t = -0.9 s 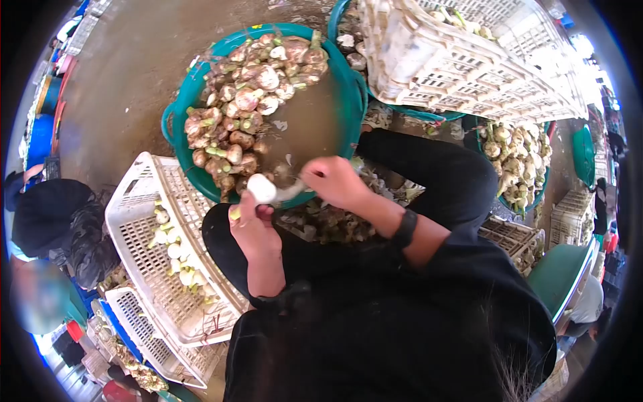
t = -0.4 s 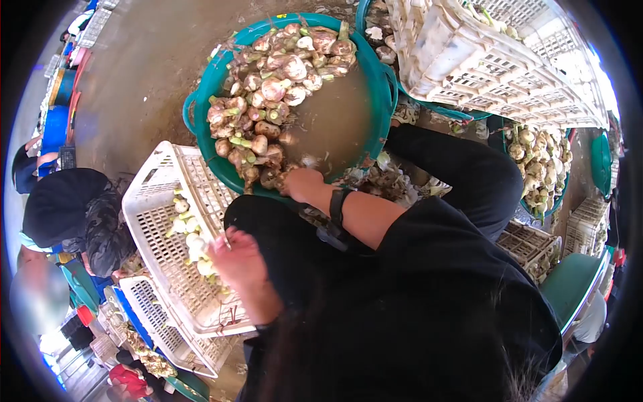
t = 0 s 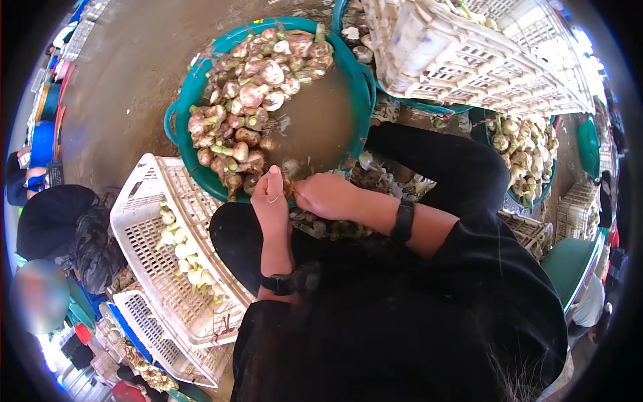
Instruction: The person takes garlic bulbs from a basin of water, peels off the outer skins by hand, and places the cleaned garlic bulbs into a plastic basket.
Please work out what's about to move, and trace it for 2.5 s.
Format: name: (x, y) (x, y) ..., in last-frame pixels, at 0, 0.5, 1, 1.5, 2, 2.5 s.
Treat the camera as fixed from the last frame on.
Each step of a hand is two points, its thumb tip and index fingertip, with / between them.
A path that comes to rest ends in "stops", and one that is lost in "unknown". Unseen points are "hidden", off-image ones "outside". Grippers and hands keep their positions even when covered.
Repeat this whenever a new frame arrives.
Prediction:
left hand: (274, 166)/(281, 168) (294, 174)/(295, 166) (260, 176)/(275, 169) (261, 180)/(269, 179) (280, 180)/(277, 197) (261, 187)/(273, 190)
right hand: (300, 195)/(307, 196) (310, 176)/(312, 175) (348, 176)/(337, 185) (325, 197)/(321, 193) (310, 191)/(314, 189) (334, 197)/(338, 192)

